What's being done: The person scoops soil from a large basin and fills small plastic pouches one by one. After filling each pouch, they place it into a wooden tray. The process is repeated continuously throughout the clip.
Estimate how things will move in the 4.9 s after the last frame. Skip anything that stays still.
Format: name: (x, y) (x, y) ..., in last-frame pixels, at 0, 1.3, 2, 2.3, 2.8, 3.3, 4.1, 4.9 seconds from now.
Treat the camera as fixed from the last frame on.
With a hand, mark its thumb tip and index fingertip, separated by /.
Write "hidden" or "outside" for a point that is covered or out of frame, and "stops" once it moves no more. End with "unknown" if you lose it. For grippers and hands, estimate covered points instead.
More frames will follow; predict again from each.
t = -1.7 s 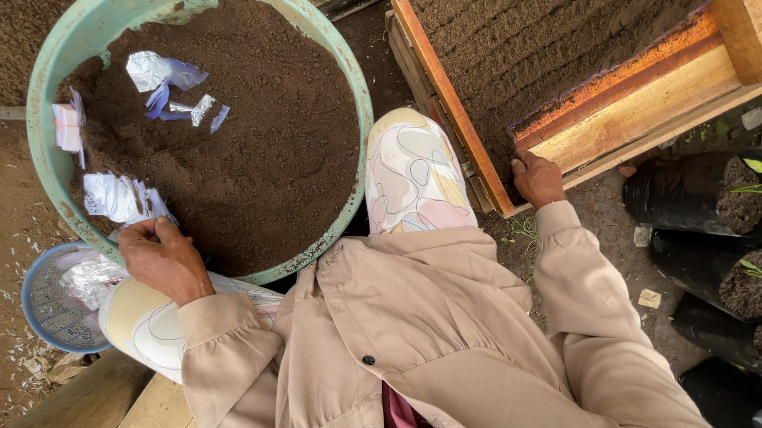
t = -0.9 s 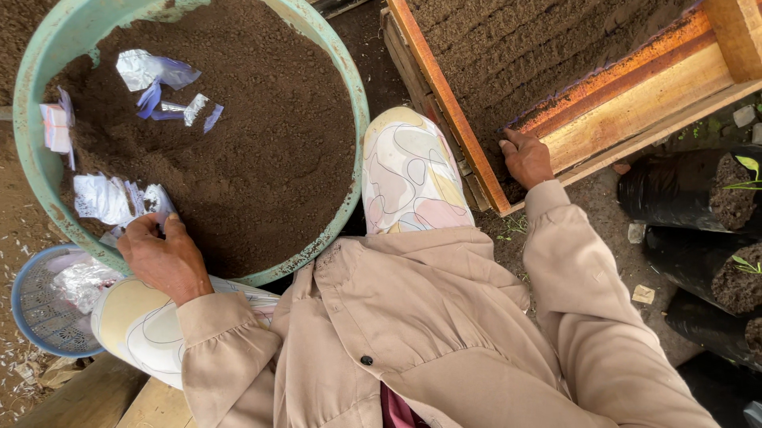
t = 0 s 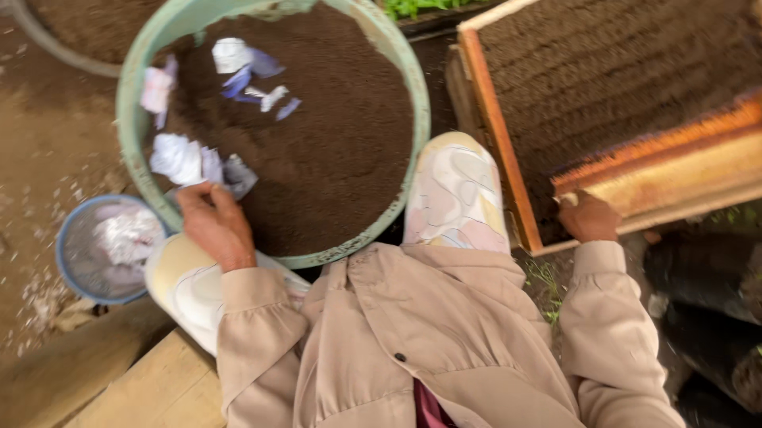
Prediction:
small translucent plastic pouch: (239, 176) (265, 173) (263, 179) (286, 186) (274, 167) (266, 163) (282, 162) (309, 148)
small stack of shiny plastic pouches: (237, 180) (276, 180) (271, 180) (294, 190) (275, 186) (243, 177) (215, 174) (215, 174)
left hand: (214, 188)/(209, 189) (228, 170)/(254, 171) (246, 170)/(272, 186) (256, 168)/(277, 183) (263, 168)/(268, 171) (222, 164)/(231, 169) (271, 171)/(280, 164) (299, 155)/(301, 149)
right hand: (566, 200)/(575, 192) (271, 155)/(267, 154) (248, 202)/(281, 215) (292, 136)/(295, 148) (289, 153)/(283, 163) (291, 156)/(287, 160) (330, 93)/(326, 95) (281, 75)/(275, 71)

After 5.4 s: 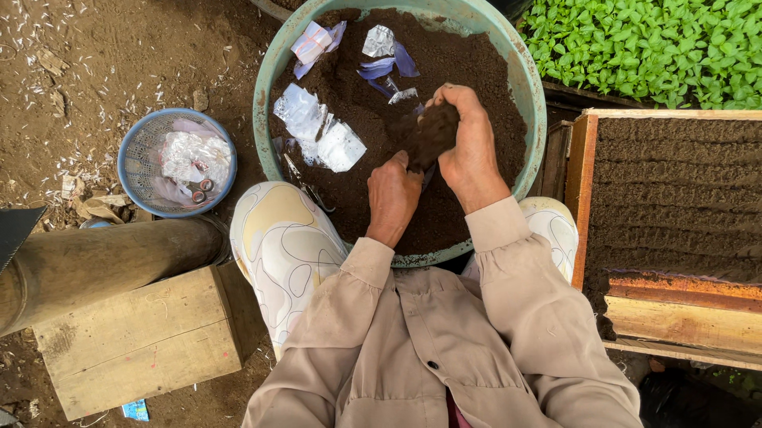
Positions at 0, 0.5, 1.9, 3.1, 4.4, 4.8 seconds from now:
small translucent plastic pouch: (424, 172) (415, 172) (404, 173) (411, 168) (620, 282) hidden
left hand: (410, 168)/(404, 154) (412, 172)/(407, 153) (387, 166)/(395, 155) (402, 172)/(404, 160) (352, 148)/(353, 137) (409, 188)/(410, 178)
right hand: (447, 88)/(436, 96) (431, 173)/(425, 160) (426, 164)/(417, 148) (418, 158)/(425, 135) (617, 288)/(624, 276) (603, 275)/(609, 275)

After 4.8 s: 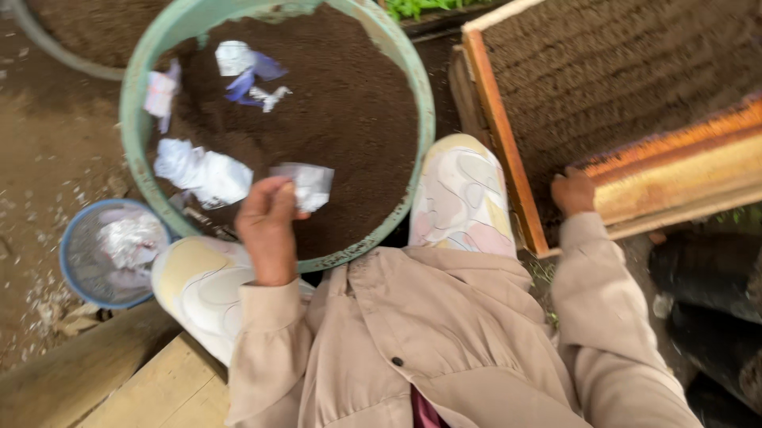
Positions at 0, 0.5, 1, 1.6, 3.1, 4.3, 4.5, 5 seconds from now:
small translucent plastic pouch: (306, 185) (320, 174) (313, 179) (299, 171) (289, 152) (290, 162) (285, 164) (266, 164)
small translucent plastic pouch: (308, 194) (331, 195) (283, 203) (304, 213) stops
left hand: (290, 189)/(286, 179) (308, 174)/(305, 179) (286, 189)/(262, 186) (282, 175)/(289, 165) (277, 155)/(283, 154) (277, 168)/(264, 150) (277, 171)/(265, 153) (249, 166)/(255, 149)
right hand: (556, 174)/(564, 171) (341, 152)/(329, 141) (314, 173)/(327, 180) (327, 111)/(338, 105) (291, 88)/(287, 87) (255, 137)/(247, 141) (292, 160)/(289, 150) (261, 131)/(246, 129)

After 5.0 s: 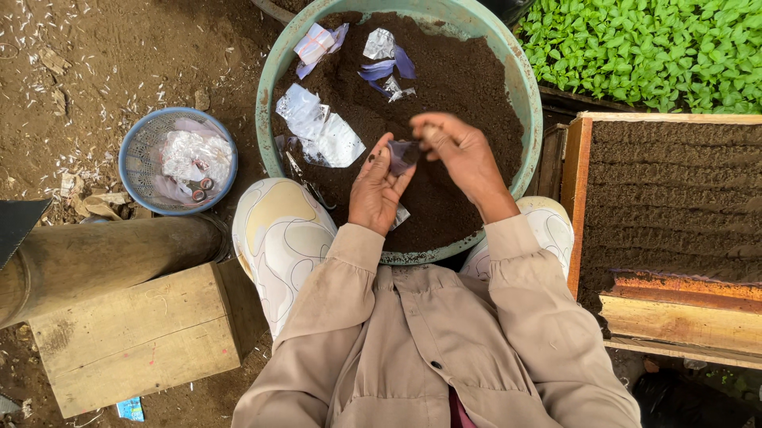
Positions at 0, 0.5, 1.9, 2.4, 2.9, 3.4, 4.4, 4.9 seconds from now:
small translucent plastic pouch: (402, 156) (392, 149) (413, 145) (606, 218) (606, 295) hidden hidden hidden
small translucent plastic pouch: (400, 215) (400, 215) hidden (405, 214) (418, 201) (464, 199) (445, 179) (420, 159)
left hand: (383, 151)/(387, 138) (374, 147)/(381, 138) (404, 155)/(405, 138) (393, 213)/(379, 199) (395, 201)/(388, 196) (440, 199)/(443, 190) (436, 184)/(441, 186) (413, 162)/(414, 162)
right hand: (426, 129)/(413, 121) (417, 140)/(409, 126) (401, 148)/(410, 126) (603, 217)/(607, 199) (601, 304)/(605, 290) (610, 281)/(618, 281) (441, 193)/(448, 194) (431, 136)/(441, 135)

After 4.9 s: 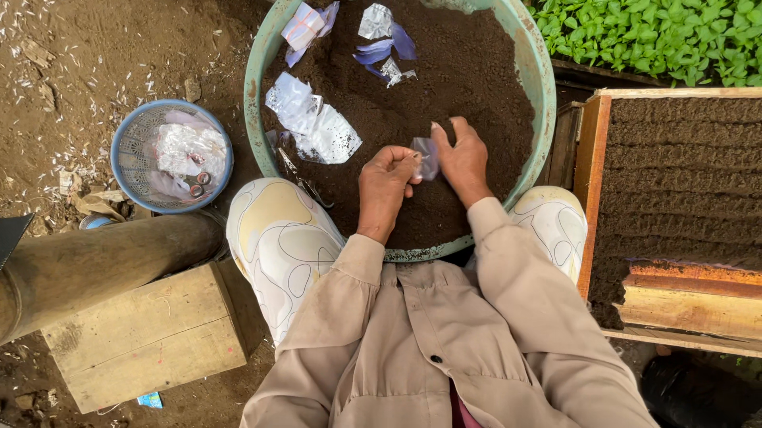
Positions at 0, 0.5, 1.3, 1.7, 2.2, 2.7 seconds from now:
small translucent plastic pouch: (424, 158) (421, 141) (402, 151) (412, 157) (385, 146) (389, 153)
left hand: (416, 158)/(418, 158) (411, 151)/(411, 159) (397, 156)/(399, 148) (383, 157)/(390, 142) (366, 144)/(368, 126) (379, 146)/(384, 134)
right hand: (436, 125)/(447, 123) (445, 59)/(437, 56) (415, 140)/(407, 143) (423, 144)/(417, 138) (413, 158)/(405, 138) (399, 144)/(388, 137)

